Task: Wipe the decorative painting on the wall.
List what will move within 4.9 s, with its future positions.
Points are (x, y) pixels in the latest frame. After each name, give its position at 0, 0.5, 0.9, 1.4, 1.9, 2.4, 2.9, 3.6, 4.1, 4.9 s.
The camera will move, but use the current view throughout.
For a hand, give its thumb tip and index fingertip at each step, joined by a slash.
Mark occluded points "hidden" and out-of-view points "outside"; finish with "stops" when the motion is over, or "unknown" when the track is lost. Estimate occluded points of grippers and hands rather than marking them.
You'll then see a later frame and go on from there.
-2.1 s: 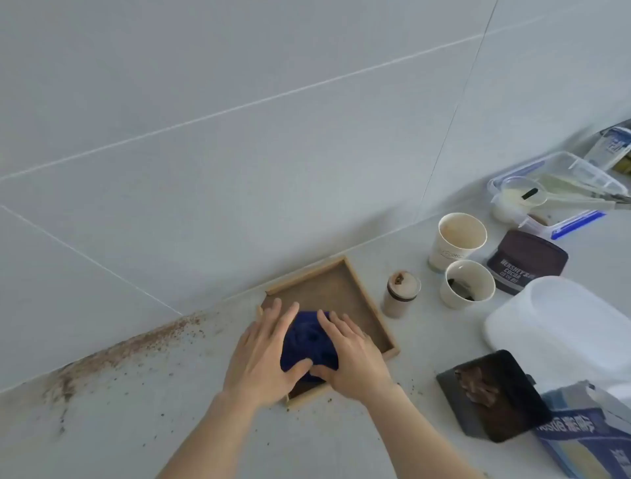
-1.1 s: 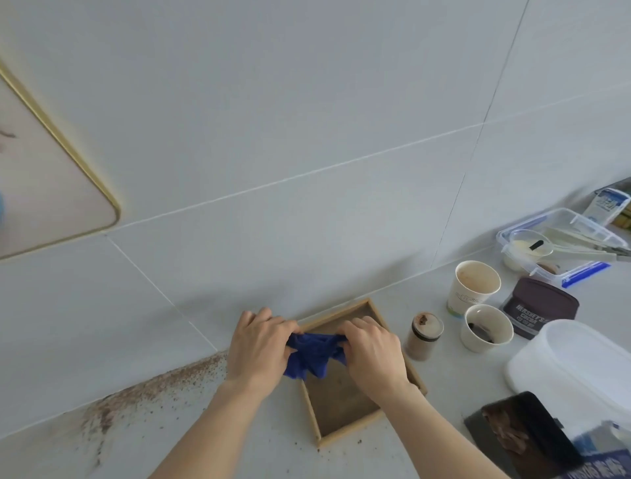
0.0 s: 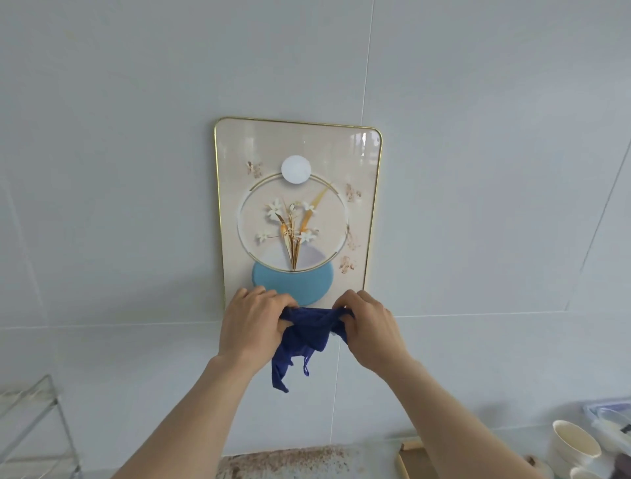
blue rag: (308, 336) (343, 313) (372, 271) (351, 264) (351, 265) (365, 286) (355, 240) (351, 244) (358, 279) (354, 197)
left hand: (286, 308)/(294, 303) (335, 294)/(343, 281) (329, 268)/(326, 241) (322, 249)/(325, 221) (321, 249)/(325, 220) (320, 252)/(325, 220) (319, 252)/(324, 219) (319, 251)/(324, 218) (320, 251)/(324, 218) (325, 225)/(320, 184)
right hand: (345, 315)/(339, 312) (344, 286)/(329, 290) (369, 273)/(374, 254) (347, 274)/(342, 260) (353, 268)/(346, 259) (366, 286)/(357, 277) (353, 254)/(351, 234) (365, 253)/(357, 232) (368, 290)/(360, 273) (364, 208)/(355, 188)

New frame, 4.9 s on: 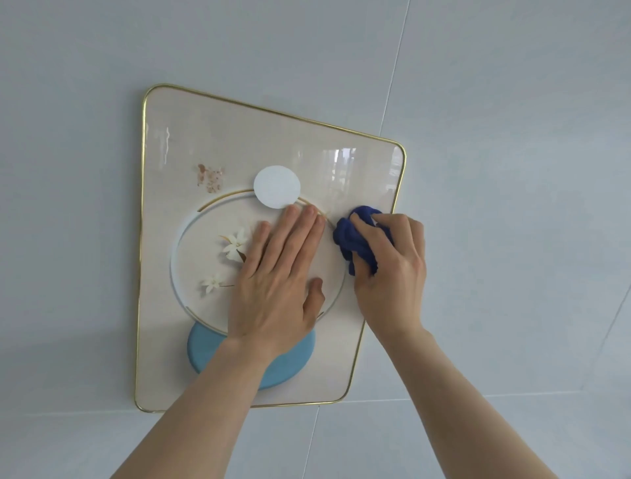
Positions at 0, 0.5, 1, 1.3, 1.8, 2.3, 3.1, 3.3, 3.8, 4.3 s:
blue rag: (359, 237) (364, 238) (356, 203) (342, 225) (342, 295) (248, 182) (210, 142) (241, 138) (166, 153) (227, 224)
left hand: (311, 272)/(311, 213) (311, 272)/(310, 212) (312, 272)/(312, 212) (310, 273)/(307, 235) (306, 282)/(308, 226) (228, 258)/(137, 175) (224, 265)/(139, 183) (224, 264)/(140, 182) (225, 263)/(141, 185) (225, 266)/(136, 183)
right hand: (370, 253)/(360, 223) (376, 257)/(367, 225) (368, 222)/(357, 192) (355, 237)/(344, 215) (356, 318)/(339, 294) (264, 202)/(246, 164) (233, 160)/(213, 127) (255, 153)/(241, 114) (180, 162)/(168, 140) (251, 229)/(228, 209)

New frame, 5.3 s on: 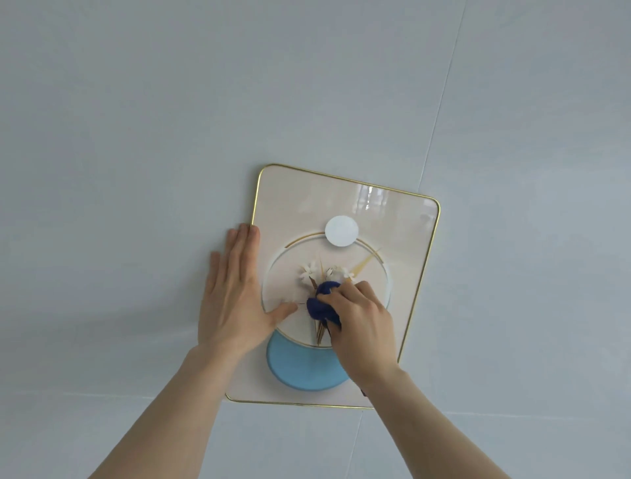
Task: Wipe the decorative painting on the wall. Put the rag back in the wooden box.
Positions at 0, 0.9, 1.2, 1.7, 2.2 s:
blue rag: (324, 303) outside outside outside outside
left hand: (294, 305)/(247, 228) outside/(422, 471) outside outside outside
right hand: (336, 322)/(322, 302) outside outside outside outside

